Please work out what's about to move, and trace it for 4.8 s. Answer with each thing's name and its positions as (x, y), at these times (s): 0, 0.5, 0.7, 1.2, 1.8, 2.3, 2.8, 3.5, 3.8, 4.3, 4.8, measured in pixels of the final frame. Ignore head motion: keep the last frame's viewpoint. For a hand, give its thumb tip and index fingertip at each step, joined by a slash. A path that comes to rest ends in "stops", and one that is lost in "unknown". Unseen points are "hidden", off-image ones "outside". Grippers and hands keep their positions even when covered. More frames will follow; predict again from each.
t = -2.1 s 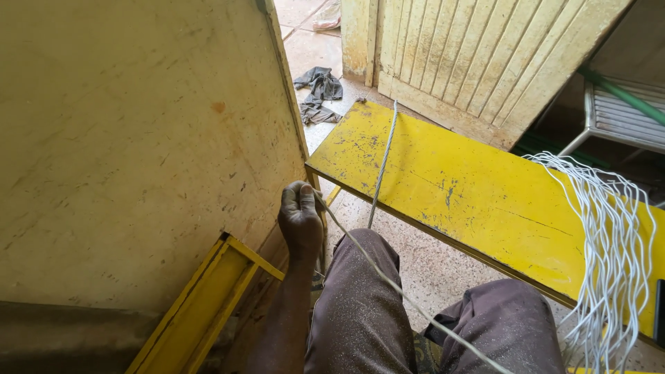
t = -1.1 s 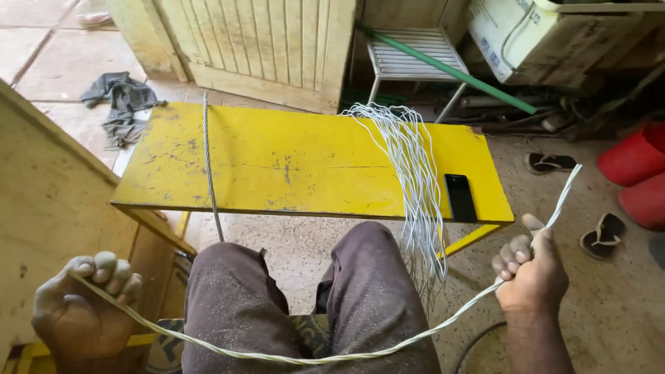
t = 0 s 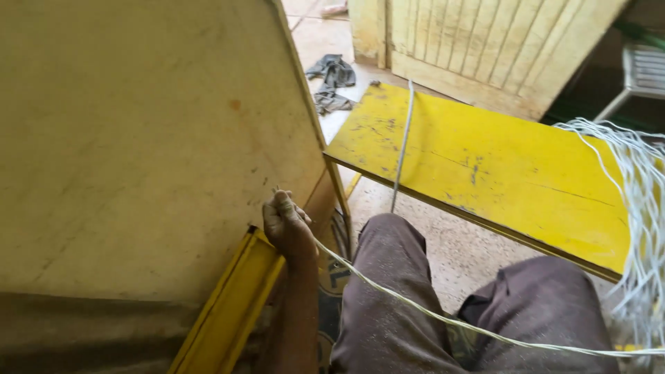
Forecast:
twisted white wire: (468, 326) (450, 342) (401, 290) (494, 163) (506, 167) (478, 175) (500, 179) (460, 161) (461, 165) (497, 163) (455, 159)
left hand: (281, 193)/(290, 196) (247, 202)/(263, 212) (225, 206)/(245, 219) (418, 250)/(429, 262) (464, 296)/(466, 282) (444, 293)/(452, 294) (457, 301)/(454, 299) (455, 295)/(468, 295) (463, 291)/(473, 296) (453, 266)/(456, 277) (429, 254)/(445, 265)

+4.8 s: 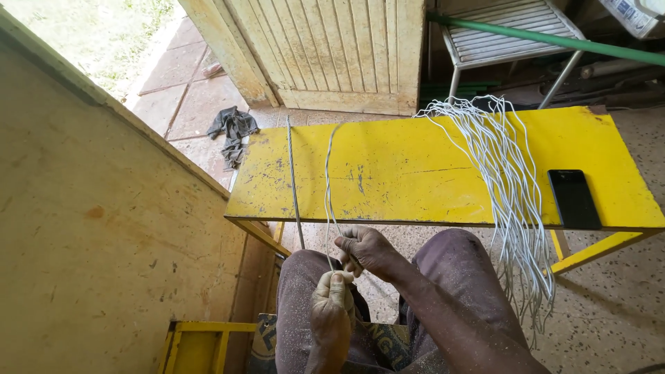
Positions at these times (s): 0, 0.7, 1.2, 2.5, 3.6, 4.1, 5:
twisted white wire: (327, 182) (359, 184) (350, 182) (364, 182) (340, 183) (352, 184) (364, 187)
single white wire strand: hidden hidden hidden (371, 196) (369, 190) (357, 205) (382, 194)
left hand: (338, 276)/(355, 281) (370, 293)/(375, 290) (360, 279)/(348, 277) (360, 277)/(363, 290) (354, 273)/(360, 258) (367, 277)/(371, 277) (366, 270)/(372, 279)
right hand: (337, 240)/(339, 246) (360, 228)/(353, 240) (369, 220)/(355, 232) (372, 222)/(365, 220) (377, 224)/(380, 232) (370, 228)/(360, 233) (389, 221)/(380, 231)

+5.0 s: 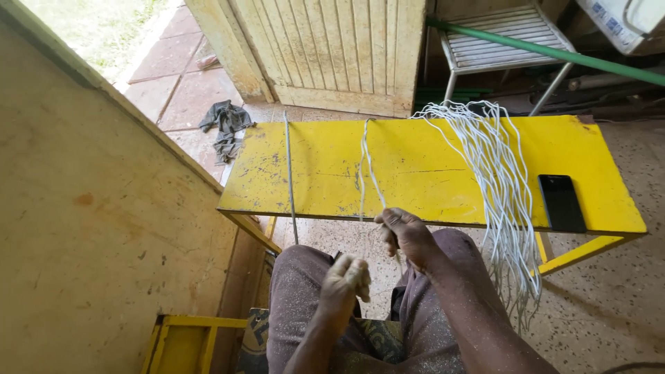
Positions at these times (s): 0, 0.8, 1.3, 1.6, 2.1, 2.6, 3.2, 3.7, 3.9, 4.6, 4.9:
twisted white wire: (362, 182) (360, 179) (332, 181) (333, 182) (359, 179) (353, 179) (336, 181) (363, 181) (366, 182) (319, 181) (351, 180)
single white wire strand: (378, 189) (368, 194) (396, 173) (364, 189) (371, 195) (378, 184) (347, 188) (370, 202) (375, 199) (371, 183) (357, 198)
left hand: (361, 263)/(367, 273) (384, 272)/(380, 284) (343, 255)/(348, 243) (344, 256)/(343, 241) (378, 273)/(371, 249) (349, 259)/(350, 245) (346, 256)/(348, 236) (361, 259)/(371, 251) (365, 262)/(374, 253) (329, 251)/(327, 241) (357, 257)/(358, 239)
right hand: (384, 216)/(375, 225) (373, 220)/(365, 230) (412, 200)/(403, 202) (378, 220)/(375, 212) (362, 230)/(356, 231) (382, 215)/(369, 217) (359, 232)/(357, 236) (369, 232)/(364, 232) (381, 216)/(368, 218) (395, 212)/(395, 195) (369, 222)/(362, 211)

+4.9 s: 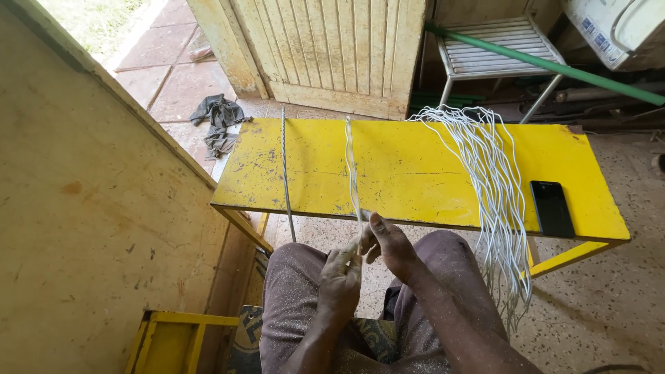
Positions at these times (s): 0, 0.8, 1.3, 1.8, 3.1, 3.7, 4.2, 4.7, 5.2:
twisted white wire: (352, 179) (366, 165) (333, 181) (368, 180) (383, 169) (365, 157) (353, 150) (363, 162) (369, 191)
single white wire strand: (357, 197) (337, 186) (347, 189) (371, 192) (359, 187) (371, 165) (501, 166) hidden hidden
left hand: (355, 256)/(357, 238) (345, 252)/(356, 266) (356, 253)/(357, 232) (361, 254)/(371, 250) (377, 272)/(378, 284) (365, 266)/(372, 273) (361, 261)/(371, 261) (370, 262)/(382, 254) (375, 278)/(390, 268)
right hand: (370, 221)/(362, 210) (389, 216)/(383, 210) (358, 241)/(354, 224) (375, 221)/(373, 220) (392, 207)/(374, 205) (402, 202)/(395, 195) (513, 195)/(511, 187) (424, 208)/(417, 203) (377, 216)/(368, 205)

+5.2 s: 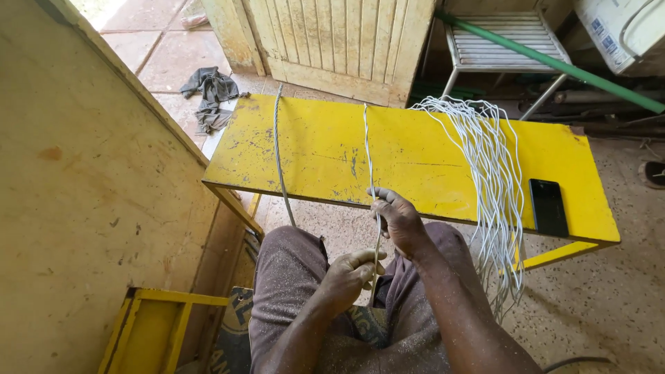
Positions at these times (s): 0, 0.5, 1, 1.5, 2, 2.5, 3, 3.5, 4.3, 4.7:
twisted white wire: (371, 177) (402, 179) (403, 180) (422, 178) (429, 179) (424, 181) (429, 181) (430, 178) (402, 181) (396, 177)
left hand: (372, 266)/(387, 256) (387, 280)/(389, 291) (381, 281)/(382, 290) (374, 272)/(384, 283) (367, 264)/(374, 276) (362, 257)/(359, 264) (366, 263)/(360, 263) (362, 253)/(369, 269) (361, 252)/(358, 261) (357, 253)/(355, 262)
right hand: (377, 203)/(368, 191) (410, 197)/(399, 185) (406, 197)/(403, 183) (425, 194)/(417, 183) (431, 195)/(422, 183) (424, 199)/(419, 187) (426, 200)/(427, 189) (426, 198)/(424, 185) (386, 224)/(374, 216) (377, 228)/(364, 221)

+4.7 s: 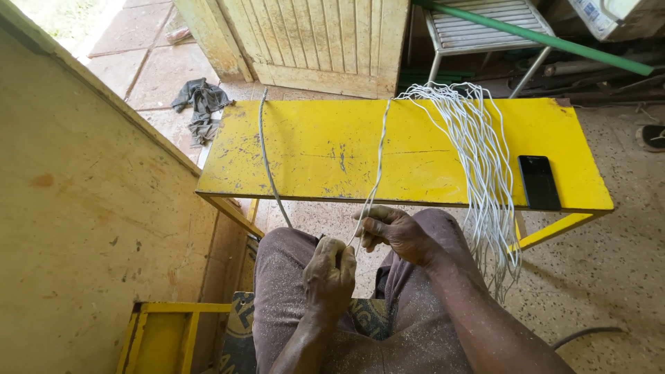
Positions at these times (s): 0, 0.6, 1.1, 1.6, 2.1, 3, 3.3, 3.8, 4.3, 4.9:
twisted white wire: (379, 171) (358, 172) (347, 175) (350, 172) (332, 173) (310, 178) (323, 177) (325, 174) (316, 176) (313, 167)
left hand: (348, 250)/(347, 259) (370, 262)/(365, 266) (376, 269)/(375, 274) (348, 246)/(351, 253) (356, 251)/(356, 258) (335, 237)/(345, 244) (340, 241)/(348, 247) (339, 240)/(344, 231) (345, 239)/(347, 234) (324, 238)/(310, 224)
right hand: (365, 224)/(352, 217) (367, 218)/(351, 220) (357, 225)/(348, 225) (350, 230)/(351, 234) (348, 236)/(345, 239) (348, 265)/(342, 267) (350, 235)/(346, 240) (355, 235)/(354, 237) (349, 243)/(348, 247) (357, 254)/(353, 249)

